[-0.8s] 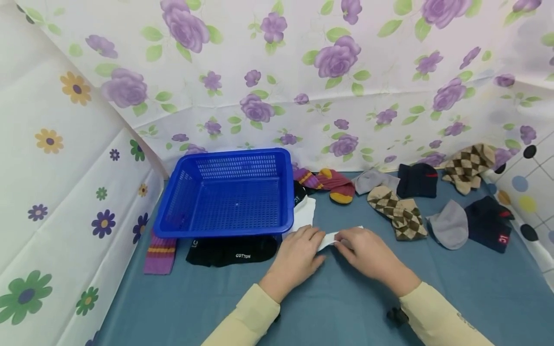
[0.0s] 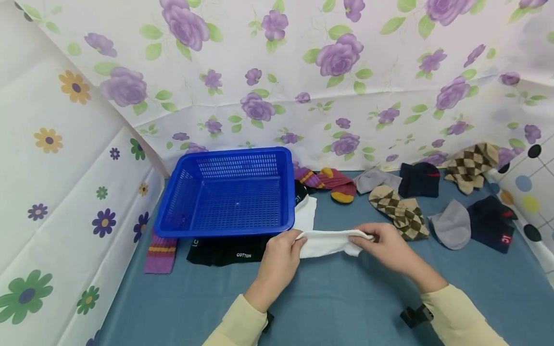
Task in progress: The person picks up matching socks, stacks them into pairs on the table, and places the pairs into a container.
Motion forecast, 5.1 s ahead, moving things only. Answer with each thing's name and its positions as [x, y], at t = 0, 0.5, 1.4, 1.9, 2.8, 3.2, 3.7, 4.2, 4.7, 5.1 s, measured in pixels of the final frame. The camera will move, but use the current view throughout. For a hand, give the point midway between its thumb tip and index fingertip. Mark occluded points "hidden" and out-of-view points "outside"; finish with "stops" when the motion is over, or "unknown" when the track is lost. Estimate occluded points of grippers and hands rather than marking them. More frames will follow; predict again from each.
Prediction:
white ankle sock: [330, 243] [332, 262] [333, 264] stops
white ankle sock: [304, 215] [304, 215] [304, 215] [304, 215] [304, 215] [304, 215] [308, 214] [320, 219] [327, 220] [337, 233]
left hand: [303, 235] [298, 252] [305, 259] [305, 261] [300, 248] [294, 244] [294, 244] [300, 242] [322, 221] [320, 218]
right hand: [344, 236] [351, 250] [343, 252] [343, 264] [321, 237] [308, 228] [316, 235] [321, 220] [326, 211] [324, 218]

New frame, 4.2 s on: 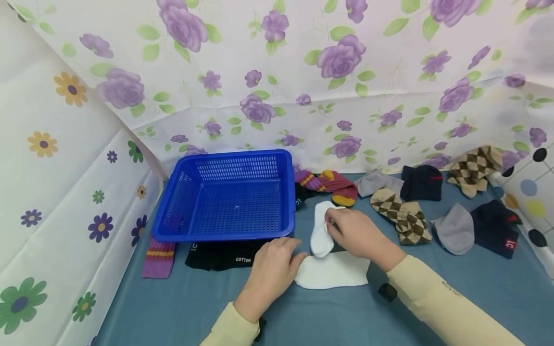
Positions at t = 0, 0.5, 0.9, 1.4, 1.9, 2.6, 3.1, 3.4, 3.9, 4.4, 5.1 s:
white ankle sock: [322, 229] [328, 228] [334, 241] [328, 236] [335, 234] [334, 222] [343, 235] [338, 253] [334, 265] stops
left hand: [300, 247] [323, 226] [321, 223] [314, 224] [312, 236] [303, 214] [317, 242] [312, 261] [305, 272] [303, 278] [295, 257]
right hand: [322, 224] [327, 216] [325, 223] [330, 238] [342, 231] [357, 219] [370, 235] [362, 256] [354, 269] [351, 279] [346, 248]

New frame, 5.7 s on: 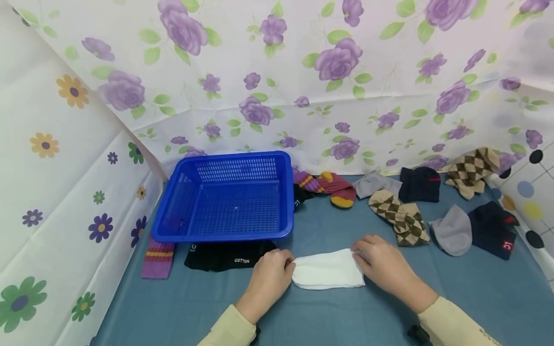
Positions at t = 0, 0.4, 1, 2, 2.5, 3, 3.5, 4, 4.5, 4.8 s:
white ankle sock: [328, 285] [328, 285] [328, 285] [334, 282] [333, 267] [327, 258] [279, 222] [238, 203] [234, 201] [224, 203]
white ankle sock: [328, 268] [328, 268] [330, 269] [332, 268] [332, 253] [327, 242] [282, 209] [241, 194] [236, 194] [226, 197]
left hand: [291, 258] [305, 262] [302, 258] [301, 266] [303, 255] [297, 241] [255, 206] [223, 193] [221, 196] [211, 199]
right hand: [347, 251] [343, 269] [343, 261] [349, 259] [350, 246] [348, 230] [308, 206] [270, 190] [264, 191] [259, 191]

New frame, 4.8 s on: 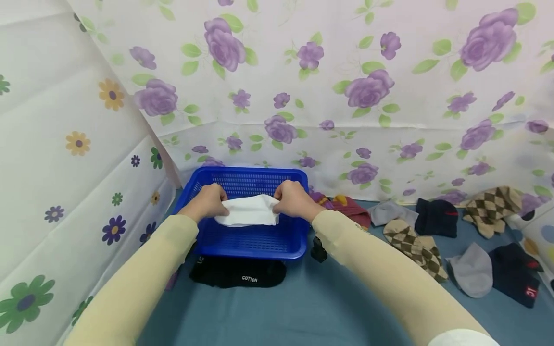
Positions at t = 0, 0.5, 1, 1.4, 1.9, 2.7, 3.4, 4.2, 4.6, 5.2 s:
white ankle sock: [248, 216] [247, 219] [246, 222] [248, 223] [255, 225] stops
white ankle sock: [248, 210] [247, 212] [246, 216] [248, 217] [256, 219] stops
left hand: [225, 209] [225, 207] [224, 211] [223, 209] [243, 164] [305, 206] [341, 264] [327, 276] [325, 274] [324, 270]
right hand: [275, 206] [273, 210] [271, 215] [273, 208] [272, 189] [334, 202] [347, 250] [335, 211] [334, 215] [346, 212]

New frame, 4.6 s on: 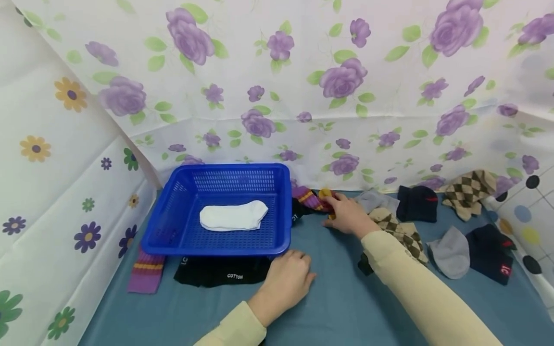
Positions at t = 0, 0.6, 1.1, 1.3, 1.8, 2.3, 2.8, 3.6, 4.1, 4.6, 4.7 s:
maroon and purple striped sock: [320, 201] [329, 201] [335, 205] [330, 217] [326, 233] [331, 249] [338, 237] [338, 240] [334, 269] [332, 278] [334, 277]
left hand: [308, 268] [308, 264] [318, 248] [323, 237] [321, 234] [323, 243] [317, 261] [304, 263] [295, 274] [291, 270] [292, 269]
right hand: [318, 209] [329, 204] [332, 206] [328, 221] [321, 232] [323, 228] [342, 210] [366, 208] [366, 253] [374, 274] [377, 274]

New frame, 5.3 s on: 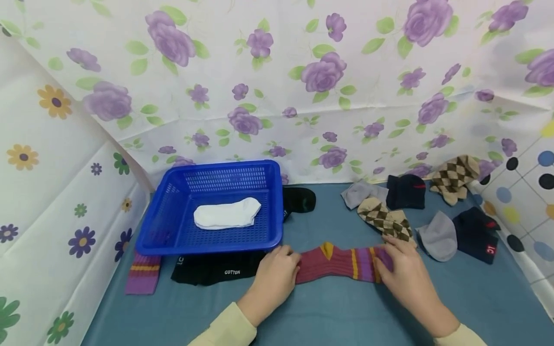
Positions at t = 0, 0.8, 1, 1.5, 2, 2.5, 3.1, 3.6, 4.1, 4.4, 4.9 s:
maroon and purple striped sock: [144, 271] [144, 271] [144, 271] [144, 271] [144, 271] [144, 271] [148, 276] [151, 280] [144, 273] [114, 262] [182, 223]
left hand: [295, 262] [288, 268] [288, 269] [293, 259] [227, 252] [139, 252] unknown
right hand: [369, 253] [354, 265] [355, 264] [358, 244] [358, 249] [360, 247] [357, 247] [354, 247] [353, 244] [353, 243] [347, 242]

